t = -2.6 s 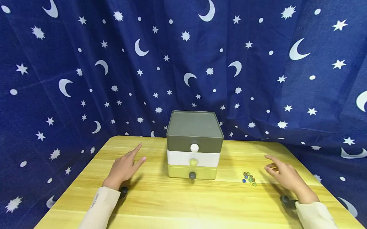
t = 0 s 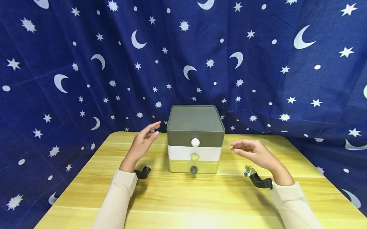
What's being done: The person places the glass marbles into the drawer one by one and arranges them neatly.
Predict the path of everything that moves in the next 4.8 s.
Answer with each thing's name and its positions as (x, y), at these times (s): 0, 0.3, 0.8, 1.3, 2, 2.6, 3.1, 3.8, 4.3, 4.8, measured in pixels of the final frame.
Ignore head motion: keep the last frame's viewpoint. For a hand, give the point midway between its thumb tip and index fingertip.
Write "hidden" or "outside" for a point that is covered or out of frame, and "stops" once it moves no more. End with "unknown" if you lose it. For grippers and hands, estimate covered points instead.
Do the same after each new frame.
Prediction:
dark gray drawer with white knob: (196, 139) (196, 139) (196, 139) (196, 139) (196, 139) (196, 139) (195, 139) (196, 141) (196, 145) (196, 149)
left hand: (162, 128) (165, 128) (168, 128) (169, 127) (171, 124) stops
right hand: (239, 150) (233, 151) (225, 150) (217, 149) (207, 147) (203, 145) (199, 142) (200, 144) (200, 150) (200, 155)

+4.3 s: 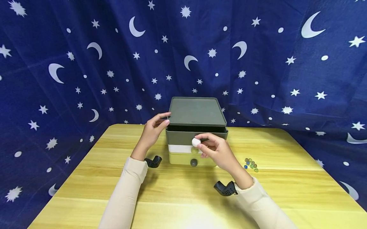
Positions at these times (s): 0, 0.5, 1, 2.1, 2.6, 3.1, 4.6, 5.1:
dark gray drawer with white knob: (197, 139) (196, 142) (197, 148) (198, 160) (198, 164) stops
right hand: (201, 144) (201, 149) (201, 156) (202, 171) (201, 175) (204, 175) (242, 169) (254, 151)

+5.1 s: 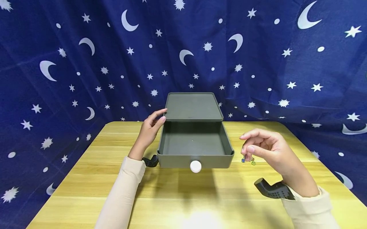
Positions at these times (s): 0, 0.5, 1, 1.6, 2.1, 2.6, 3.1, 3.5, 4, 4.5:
right hand: (250, 146) (258, 136) (262, 133) (258, 137) (258, 140) (256, 145) (253, 148) (251, 152) (249, 158) (249, 160)

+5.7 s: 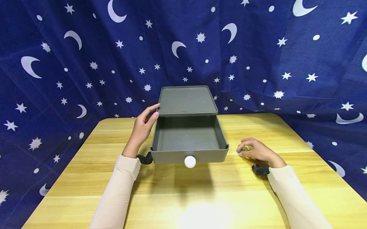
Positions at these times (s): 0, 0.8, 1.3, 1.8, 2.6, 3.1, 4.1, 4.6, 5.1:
blue glass marble: (239, 152) (243, 143) (243, 140) (242, 139) (238, 136) (237, 134) (234, 133) (231, 131) (228, 130)
right hand: (244, 155) (248, 145) (247, 144) (247, 141) (244, 139) (243, 137) (239, 136) (236, 134) (233, 132)

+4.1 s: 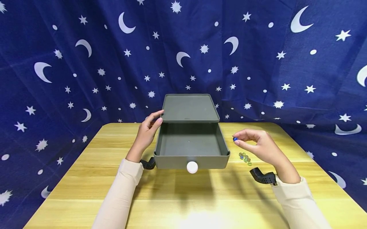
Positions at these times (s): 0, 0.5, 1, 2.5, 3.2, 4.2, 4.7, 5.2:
blue glass marble: (235, 139) (233, 138) (230, 136) (210, 129) (201, 131) (196, 144) hidden hidden
right hand: (240, 142) (238, 140) (235, 138) (215, 132) (206, 134) (205, 137) (206, 136) (211, 132)

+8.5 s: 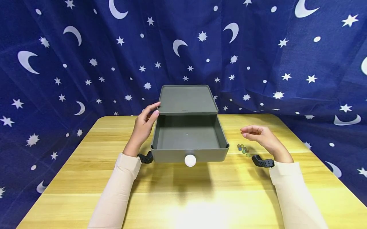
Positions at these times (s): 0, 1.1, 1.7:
right hand: (247, 134) (249, 140) (249, 143)

